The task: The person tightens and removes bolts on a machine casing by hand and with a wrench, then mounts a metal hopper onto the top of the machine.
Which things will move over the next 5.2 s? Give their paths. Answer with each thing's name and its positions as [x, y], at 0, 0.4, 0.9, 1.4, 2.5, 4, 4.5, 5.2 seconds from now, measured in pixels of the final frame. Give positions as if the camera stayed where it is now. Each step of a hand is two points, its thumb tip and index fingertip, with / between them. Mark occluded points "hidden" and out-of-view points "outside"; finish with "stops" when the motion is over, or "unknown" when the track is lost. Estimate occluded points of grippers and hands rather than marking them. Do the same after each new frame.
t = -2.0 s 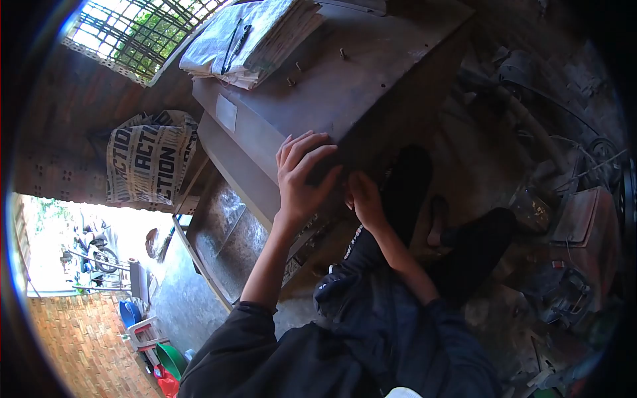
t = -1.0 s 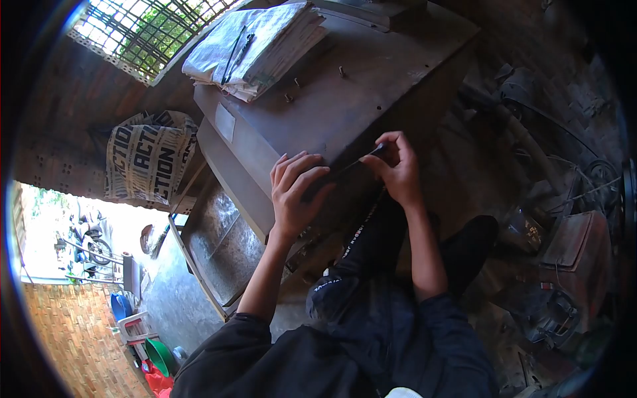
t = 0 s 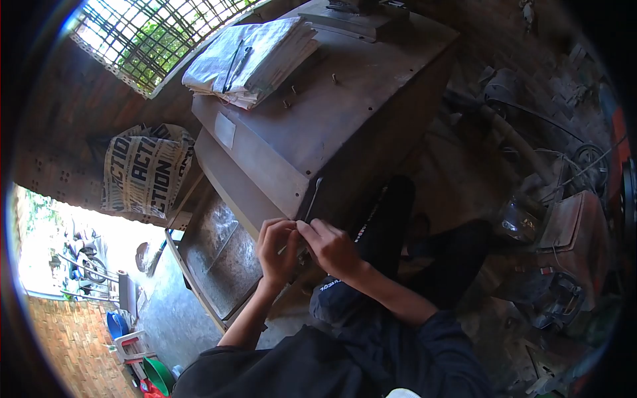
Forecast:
metal wrench: [309, 210] [320, 209] [353, 188] [341, 147] [315, 204] hidden [338, 153] [311, 205]
left hand: [295, 231]/[292, 224] [309, 229]/[303, 228] [328, 187]/[318, 163] [322, 183]/[310, 165] [302, 231]/[295, 230] [320, 187]/[315, 172] [322, 186]/[312, 172] [300, 229]/[293, 227]
right hand: [306, 239]/[299, 227] [314, 241]/[309, 225] [360, 192]/[357, 186] [347, 137]/[349, 119] [307, 229]/[298, 224] [335, 202]/[331, 203] [342, 140]/[349, 129] [307, 239]/[309, 225]

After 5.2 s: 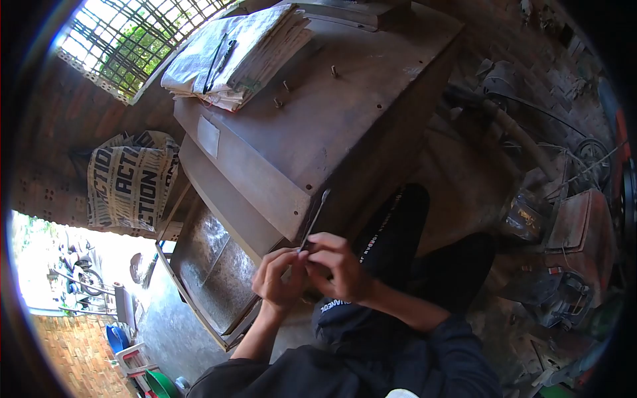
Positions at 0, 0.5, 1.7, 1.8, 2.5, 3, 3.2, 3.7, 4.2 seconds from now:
metal wrench: [313, 224] [330, 219] hidden hidden [314, 226] [340, 201] [356, 181] [285, 228] [319, 225]
left hand: [300, 252]/[293, 252] [320, 244]/[320, 241] [311, 215]/[301, 207] [302, 214]/[293, 209] [287, 229]/[277, 241] [298, 212]/[287, 228] [304, 204]/[292, 218] [273, 225]/[261, 218] [312, 257]/[306, 252]
right hand: [310, 263]/[312, 251] [336, 228]/[329, 225] [288, 247]/[287, 237] [277, 253]/[272, 241] [298, 267]/[296, 253] [351, 212]/[353, 197] [380, 165]/[379, 154] [280, 242]/[272, 204] [319, 260]/[322, 242]

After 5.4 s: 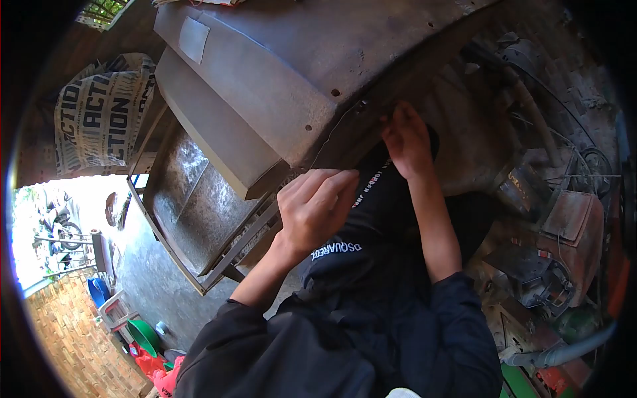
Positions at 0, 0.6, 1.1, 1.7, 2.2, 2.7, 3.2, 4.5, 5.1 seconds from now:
metal wrench: [374, 111] [395, 81] [333, 148] [346, 148] [387, 97] [301, 163] [331, 156] [297, 165] [336, 150]
left hand: [349, 183]/[352, 175] [278, 127]/[274, 120] [298, 198]/[283, 194] [336, 184]/[332, 182] [320, 175]/[317, 176] [269, 184]/[256, 160] [307, 196]/[298, 194] [268, 190]/[251, 169] [315, 193]/[309, 188]
right hand: [397, 113]/[395, 102] [402, 93]/[414, 38] [307, 203]/[299, 182] [344, 168]/[337, 161] [428, 73]/[426, 67] [301, 166]/[305, 133] [322, 202]/[330, 184] [305, 166]/[297, 136] [329, 202]/[325, 184]

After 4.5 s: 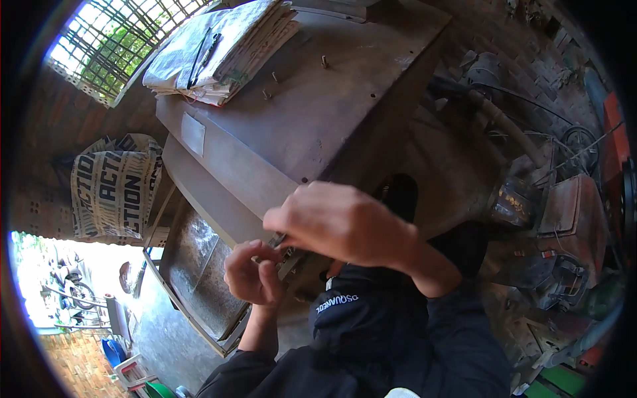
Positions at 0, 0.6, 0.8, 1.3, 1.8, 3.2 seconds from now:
metal wrench: [280, 240] [317, 221] [323, 225] [336, 203] [336, 166] [308, 232]
left hand: [267, 258]/[253, 244] [307, 256]/[302, 253] [322, 250]/[318, 250] [331, 248]/[328, 240] [273, 232]/[271, 230] [301, 254]/[295, 263]
right hand: [287, 240]/[276, 223] [317, 262]/[310, 248] [329, 261]/[337, 235] [344, 203]/[341, 198] [331, 185]/[338, 146] [308, 242]/[296, 250]

